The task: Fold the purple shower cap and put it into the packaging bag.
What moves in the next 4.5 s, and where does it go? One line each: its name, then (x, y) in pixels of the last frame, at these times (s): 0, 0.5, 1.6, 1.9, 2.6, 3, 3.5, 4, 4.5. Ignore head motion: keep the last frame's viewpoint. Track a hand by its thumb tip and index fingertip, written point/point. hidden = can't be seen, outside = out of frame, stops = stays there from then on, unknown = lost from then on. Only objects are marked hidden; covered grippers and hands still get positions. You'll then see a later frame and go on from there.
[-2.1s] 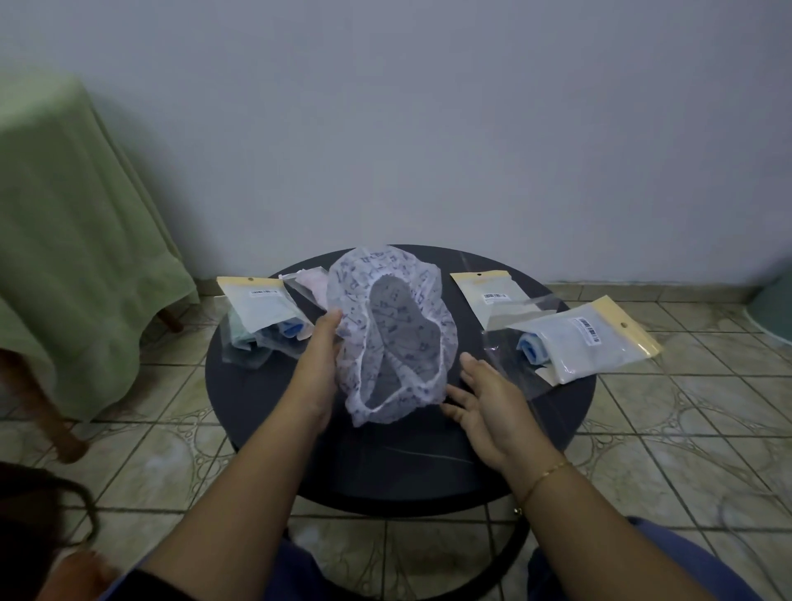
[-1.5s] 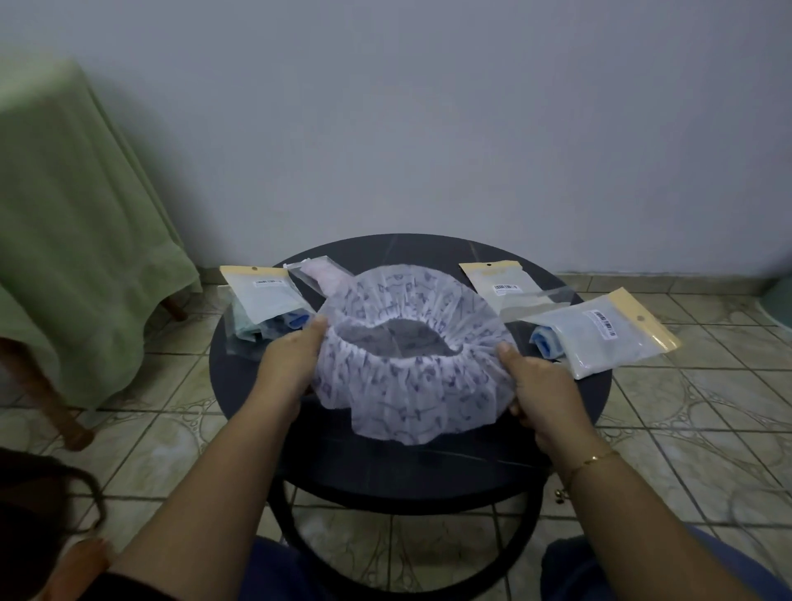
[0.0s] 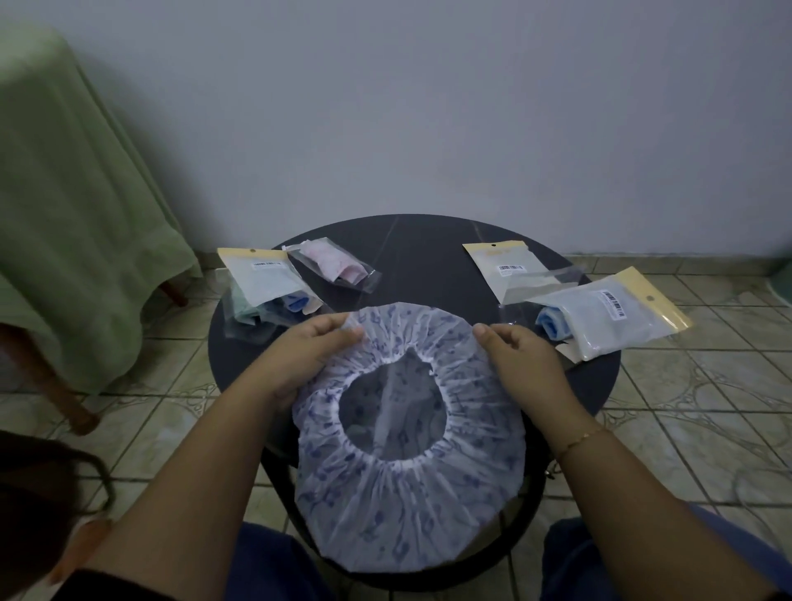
purple patterned shower cap: (408, 434) (404, 432) (415, 446) (423, 450) (427, 434) (432, 452) (436, 451) (429, 441) (420, 433)
left hand: (363, 328)/(369, 326) (331, 313)/(328, 339) (376, 338)/(375, 324) (375, 321)/(378, 321) (339, 317)/(335, 335) (342, 324)/(347, 332) (376, 330)/(379, 325) (373, 319)/(372, 308) (411, 354)/(406, 321)
right hand: (477, 323)/(482, 330) (493, 331)/(518, 366) (466, 317)/(475, 311) (461, 320)/(463, 336) (505, 312)/(504, 325) (495, 330)/(498, 312) (460, 314)/(462, 316) (475, 305)/(482, 322) (434, 361)/(456, 325)

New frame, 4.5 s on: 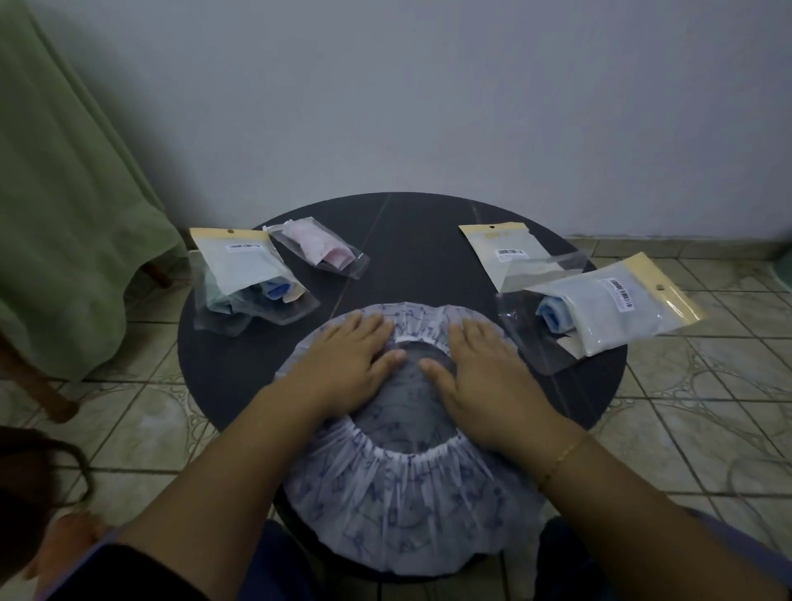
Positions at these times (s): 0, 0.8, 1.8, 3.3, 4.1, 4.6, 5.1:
purple patterned shower cap: (408, 434) (408, 398) (397, 397) (388, 402) (391, 405) (394, 354) (392, 361)
left hand: (400, 348)/(395, 311) (345, 332)/(319, 331) (370, 349)/(338, 342) (371, 436)/(345, 323) (279, 465)/(292, 415) (285, 355)/(252, 390) (295, 349)/(269, 349)
right hand: (424, 358)/(449, 316) (456, 339)/(466, 333) (451, 362)/(456, 346) (444, 402)/(453, 337) (498, 486)/(482, 392) (510, 361)/(522, 388) (498, 352)/(516, 331)

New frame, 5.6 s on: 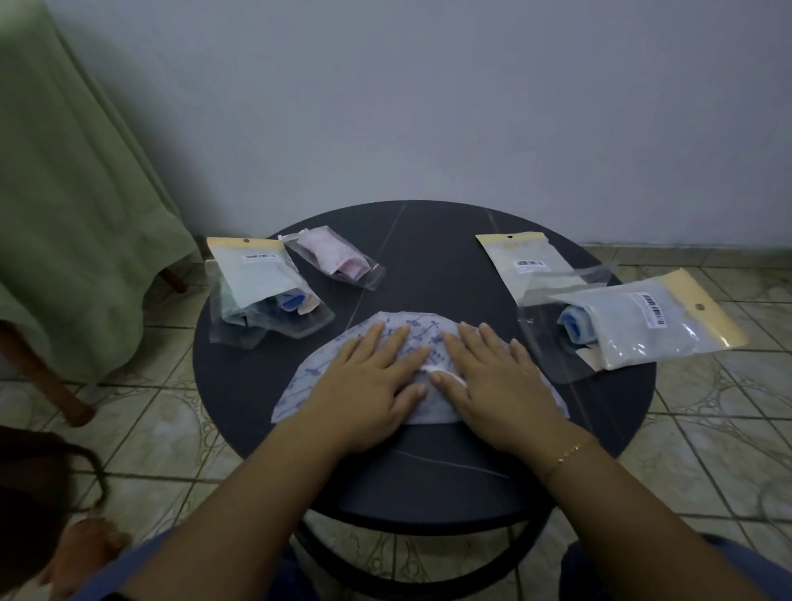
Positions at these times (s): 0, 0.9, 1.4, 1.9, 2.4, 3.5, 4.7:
purple patterned shower cap: (418, 369) (406, 371) (398, 378) (397, 373) (424, 342) (436, 339) (440, 336)
left hand: (426, 378)/(431, 333) (361, 380)/(341, 325) (398, 393)/(408, 341) (400, 345)/(402, 320) (416, 287)/(428, 277) (464, 408)/(456, 412) (436, 387)/(455, 375)
right hand: (433, 366)/(443, 321) (434, 369)/(439, 323) (403, 372)/(409, 329) (430, 345)/(428, 310) (461, 388)/(444, 374) (469, 439)/(471, 409) (478, 386)/(495, 387)

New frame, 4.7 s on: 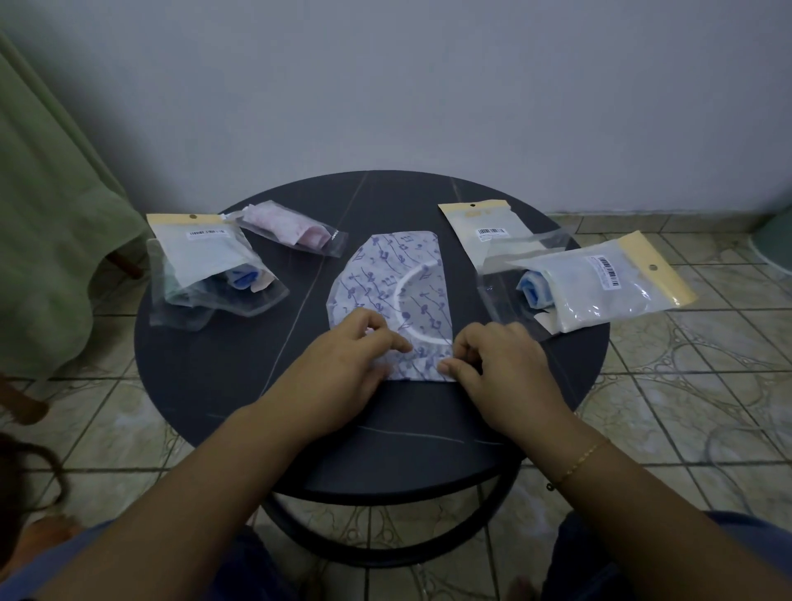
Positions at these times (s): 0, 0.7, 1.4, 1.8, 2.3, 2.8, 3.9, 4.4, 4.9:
purple patterned shower cap: (396, 307) (389, 299) (386, 302) (383, 302) (379, 300) (390, 302) stops
left hand: (393, 358)/(412, 346) (427, 353)/(417, 366) (410, 334)/(364, 356) (399, 340)/(388, 332) (412, 367)/(404, 339) (398, 340)/(389, 344) (386, 329)/(365, 323) (361, 347)/(372, 351) (380, 343)/(365, 353)
right hand: (436, 355)/(453, 356) (430, 374)/(443, 358) (442, 325)/(455, 351) (437, 328)/(467, 328) (445, 337)/(442, 340) (433, 338)/(442, 351) (443, 355)/(421, 349) (439, 347)/(419, 346) (427, 353)/(421, 342)

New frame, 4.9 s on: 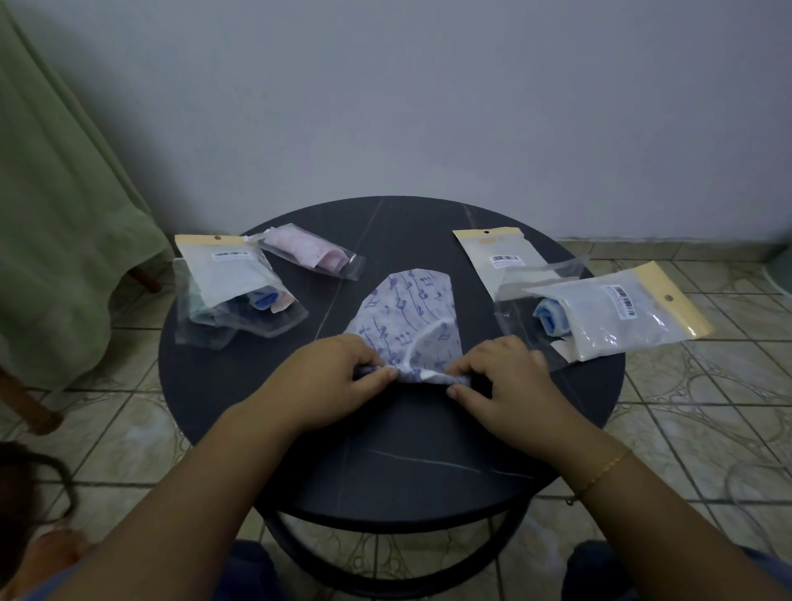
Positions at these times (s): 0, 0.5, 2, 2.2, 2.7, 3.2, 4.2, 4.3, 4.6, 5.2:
purple patterned shower cap: (406, 328) (405, 335) (409, 343) (411, 342) (408, 341) (410, 342) (408, 343) (407, 343) (401, 346) (398, 347)
left hand: (397, 368)/(382, 376) (395, 353)/(374, 355) (409, 361)/(394, 370) (408, 351)/(387, 347) (401, 348)/(427, 316) (399, 349)/(404, 356) (403, 326)/(390, 323) (402, 329)/(398, 320) (422, 374)/(405, 333) (411, 352)/(401, 338)
right hand: (443, 379)/(437, 367) (443, 350)/(461, 348) (439, 360)/(445, 353) (436, 349)/(453, 346) (437, 344)/(419, 321) (437, 347)/(424, 340) (427, 334)/(438, 331) (427, 333)/(435, 332) (431, 327)/(427, 328) (409, 362)/(413, 330)

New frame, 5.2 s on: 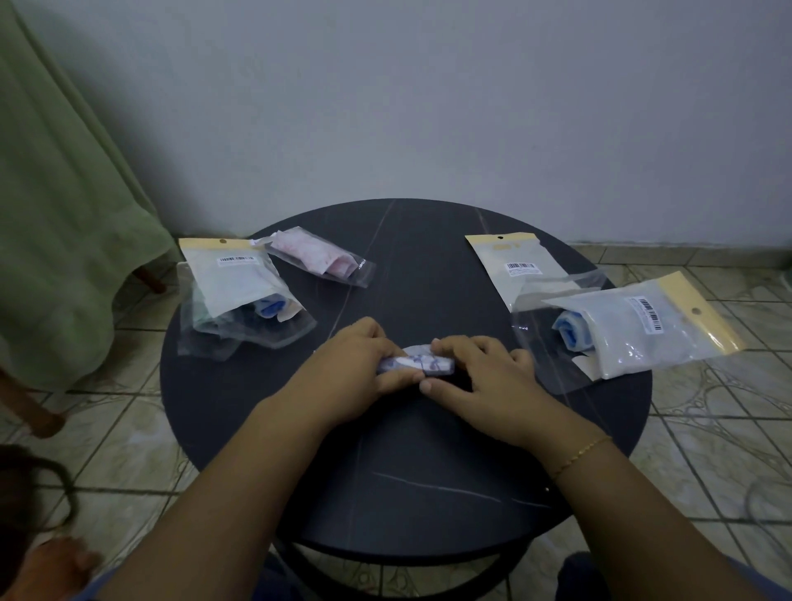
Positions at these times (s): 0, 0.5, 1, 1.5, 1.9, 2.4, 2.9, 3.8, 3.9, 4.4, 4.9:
purple patterned shower cap: (411, 361) (413, 351) (405, 355) (386, 359) (405, 368) (453, 319) (539, 269) (525, 290) (514, 299) (503, 353) (494, 386)
empty packaging bag with yellow header: (519, 269) (519, 269) (519, 269) (519, 269) (519, 269) (519, 269) (519, 269) (444, 286) (431, 296) (424, 312) (418, 298)
left hand: (425, 367)/(414, 351) (406, 339)/(389, 353) (393, 327)/(378, 301) (374, 348)/(345, 314) (378, 371)/(334, 329) (451, 361)/(445, 333) (493, 284)/(500, 287) (418, 333)/(431, 324) (401, 362)/(419, 357) (423, 374)/(409, 374) (427, 351)/(424, 328)
right hand: (423, 378)/(426, 342) (433, 336)/(430, 311) (424, 383)/(413, 321) (421, 378)/(417, 328) (453, 373)/(442, 365) (457, 359)/(457, 341) (537, 296)/(549, 279) (531, 310)/(532, 293) (523, 318)/(523, 303) (522, 372)/(515, 341) (516, 385)/(504, 366)

